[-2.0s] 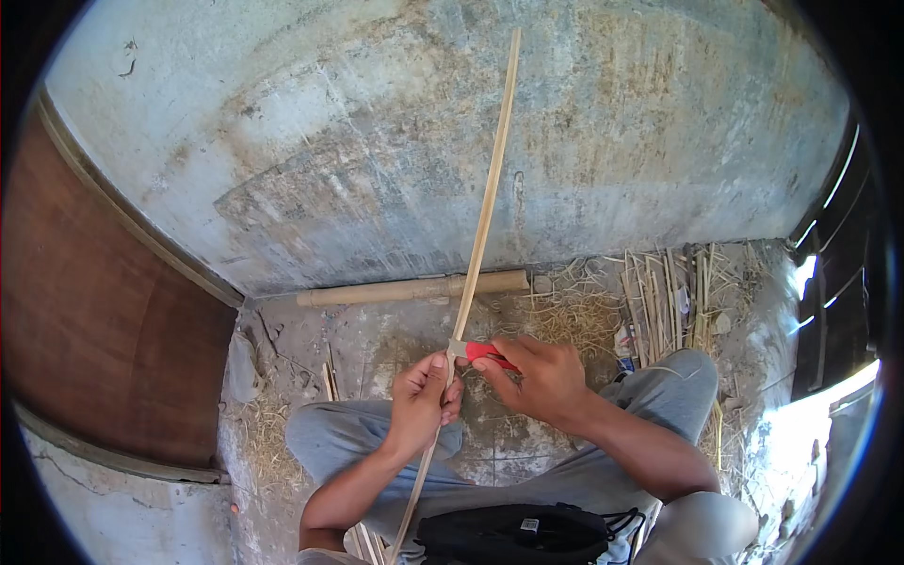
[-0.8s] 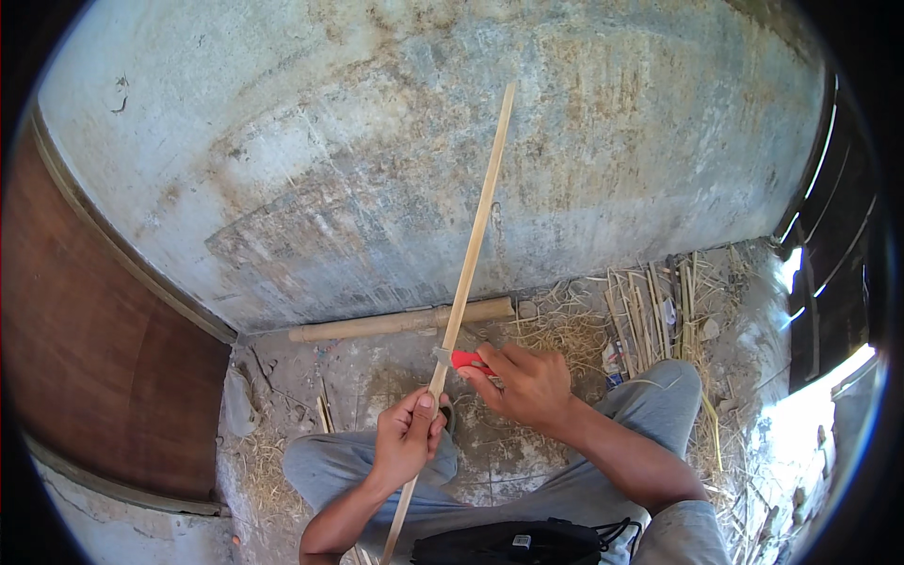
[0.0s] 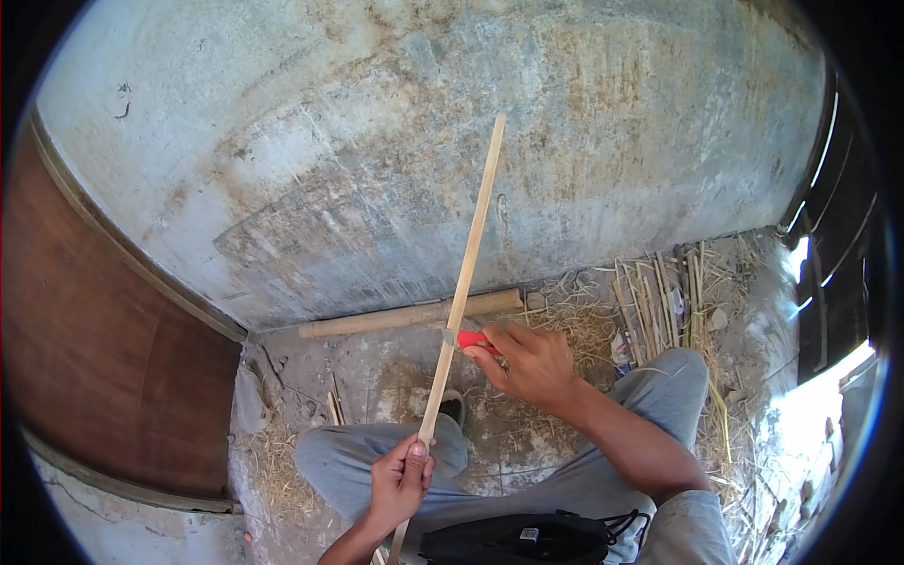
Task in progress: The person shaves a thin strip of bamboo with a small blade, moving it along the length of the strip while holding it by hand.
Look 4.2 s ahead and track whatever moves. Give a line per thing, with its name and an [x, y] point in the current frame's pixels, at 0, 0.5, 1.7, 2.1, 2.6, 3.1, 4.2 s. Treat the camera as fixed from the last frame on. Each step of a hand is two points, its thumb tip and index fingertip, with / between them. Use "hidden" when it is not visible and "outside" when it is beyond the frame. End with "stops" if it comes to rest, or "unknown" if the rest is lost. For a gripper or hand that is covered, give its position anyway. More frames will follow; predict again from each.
long thin bamboo strip: [448, 346] [446, 361] [396, 350] [389, 302] [439, 316] [456, 326] [453, 332]
red utility knife: [472, 339] [478, 329] [518, 275] [492, 303] [475, 341] [466, 356] [468, 338]
left hand: [420, 444]/[436, 443] [415, 471]/[431, 469] [377, 512]/[391, 511] [376, 393]/[415, 392] [449, 364]/[459, 378] [455, 383]/[464, 402] [451, 389]/[440, 414]
right hand: [471, 355]/[490, 332] [478, 343]/[496, 325] [522, 275]/[517, 298] [500, 309]/[499, 312] [478, 352]/[486, 336] [467, 373]/[483, 356] [468, 353]/[487, 332]

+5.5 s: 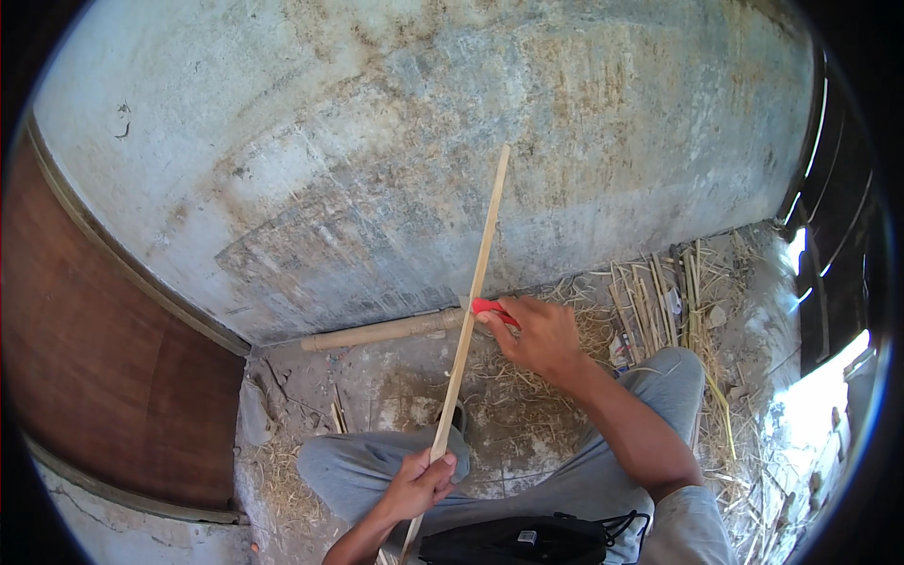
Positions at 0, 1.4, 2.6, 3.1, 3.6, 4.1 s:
long thin bamboo strip: [460, 356] [447, 400] [400, 348] [465, 313] [471, 333] [480, 339]
red utility knife: [486, 307] [517, 273] [536, 291] [518, 308] [507, 320] [514, 307]
left hand: [450, 454]/[445, 474] [395, 541]/[390, 551] [380, 458]/[394, 469] [455, 363]/[464, 365] [453, 377]/[466, 381] [464, 389]/[491, 393]
right hand: [486, 319]/[503, 308] [509, 282]/[523, 286] [514, 299]/[532, 312] [488, 327]/[493, 327] [475, 344]/[473, 339] [484, 329]/[483, 323]

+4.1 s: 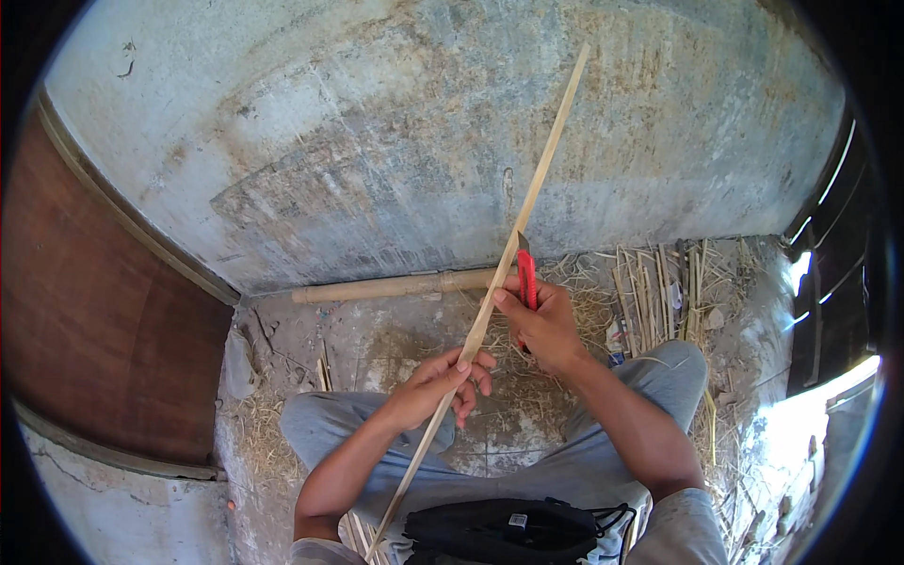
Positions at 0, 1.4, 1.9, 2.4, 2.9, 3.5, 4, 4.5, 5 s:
long thin bamboo strip: [487, 305] [474, 299] [470, 303] [465, 298] [461, 299] [477, 294] [466, 290] [463, 292] [478, 299]
red utility knife: [527, 275] [520, 278] [489, 306] [479, 325] [475, 321] [502, 295] [476, 329] [475, 324] [499, 294]
left hand: [466, 358]/[492, 364] [454, 351]/[479, 360] [440, 342]/[465, 363] [436, 343]/[455, 368] [435, 347]/[451, 373] [439, 355]/[453, 381] [435, 350]/[451, 374] [433, 356]/[450, 379] [444, 368]/[458, 389]
right hand: [493, 295]/[491, 289] [493, 298]/[488, 291] [496, 314]/[492, 296] [478, 338]/[492, 322] [475, 336]/[496, 316] [498, 311]/[515, 300] [478, 344]/[493, 325] [474, 339]/[494, 320] [495, 307]/[516, 294]

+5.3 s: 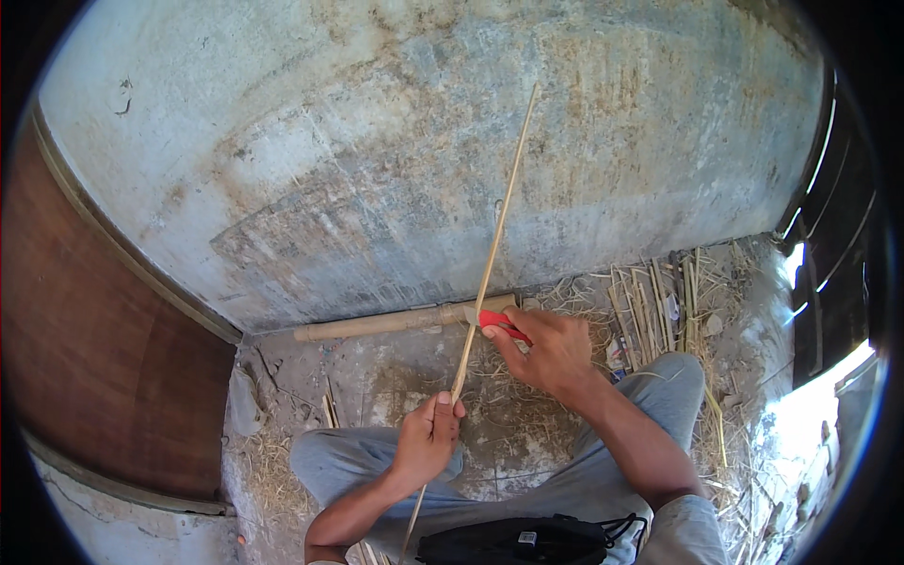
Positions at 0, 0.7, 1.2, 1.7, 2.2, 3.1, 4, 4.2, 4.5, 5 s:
long thin bamboo strip: [472, 328] [467, 330] [493, 333] [476, 363] [466, 387] [419, 341] [499, 305] [495, 315] [487, 327] [488, 337]
red utility knife: [494, 319] [492, 314] [548, 258] [546, 257] [555, 254] [550, 282] [526, 300] [521, 305] [514, 309] [509, 315]
left hand: [445, 395]/[460, 416] [443, 395]/[455, 416] [437, 436]/[444, 454] [399, 501]/[407, 518] [374, 543]/[376, 557] [373, 481]/[411, 497] [470, 369]/[492, 377] [471, 376]/[486, 383] [473, 384]/[481, 385] [477, 392]/[475, 381]
right hand: [492, 331]/[511, 320] [493, 319]/[509, 308] [540, 267]/[553, 263] [542, 261]/[552, 262] [549, 255]/[557, 259] [536, 302]/[549, 308] [500, 316]/[496, 318] [498, 323]/[496, 326] [494, 329]/[493, 333] [488, 327]/[488, 338]

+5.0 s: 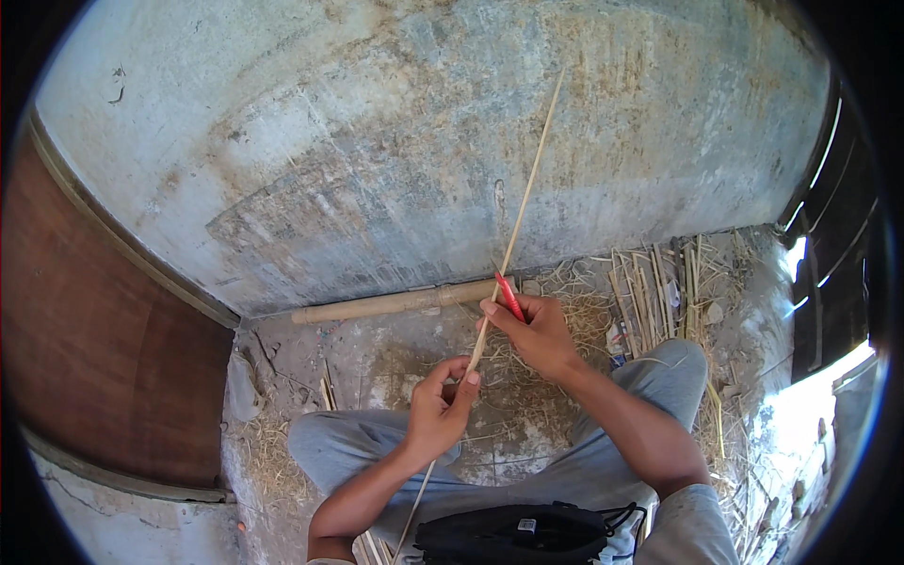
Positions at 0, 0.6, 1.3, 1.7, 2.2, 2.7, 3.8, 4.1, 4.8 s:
long thin bamboo strip: [487, 319] [463, 317] [466, 313] [462, 314] [461, 311] [454, 310] stops
red utility knife: [508, 297] [494, 304] [490, 303] [489, 302] [496, 301] [476, 336] [490, 328] [519, 312] [464, 351]
left hand: [476, 376]/[474, 365] [454, 368]/[466, 365] [446, 367]/[473, 372] [441, 364]/[471, 370] [439, 361]/[475, 367] [431, 360]/[460, 377] [430, 363]/[455, 383] stops
right hand: [488, 309]/[487, 320] [500, 312]/[496, 292] [496, 313]/[494, 311] [496, 312]/[493, 306] [499, 311]/[497, 300] [477, 348]/[485, 338] [466, 368]/[499, 336] [482, 349]/[518, 327] [459, 366]/[485, 356]

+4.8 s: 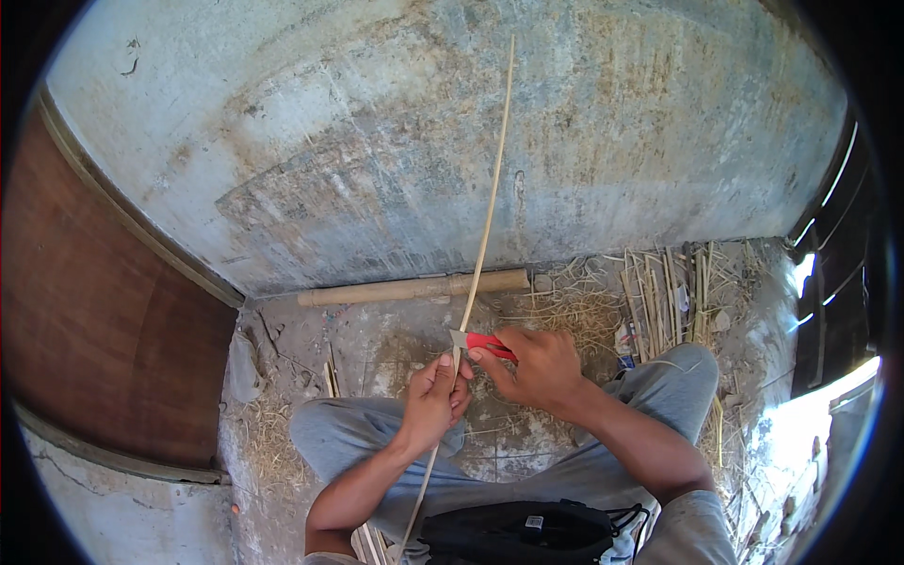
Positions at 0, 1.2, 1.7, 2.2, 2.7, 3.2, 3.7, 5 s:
long thin bamboo strip: [469, 304] [471, 293] [470, 290] [477, 296] [478, 287] [478, 301] [477, 338] [394, 361]
red utility knife: [482, 342] [482, 339] [482, 335] [493, 320] [492, 319] [500, 308] [537, 272] [570, 246]
left hand: [445, 354]/[469, 376] [446, 360]/[467, 381] [447, 361]/[466, 382] [447, 363]/[468, 388] [439, 372]/[458, 397] [435, 401]/[455, 423] [399, 477]/[416, 491] [342, 526]/[350, 538]
right hand: [477, 357]/[503, 349] [475, 353]/[508, 349] [474, 351]/[507, 346] [484, 335]/[516, 332] [485, 334]/[517, 327] [495, 320]/[523, 316] [526, 281]/[551, 286] [572, 243]/[581, 270]

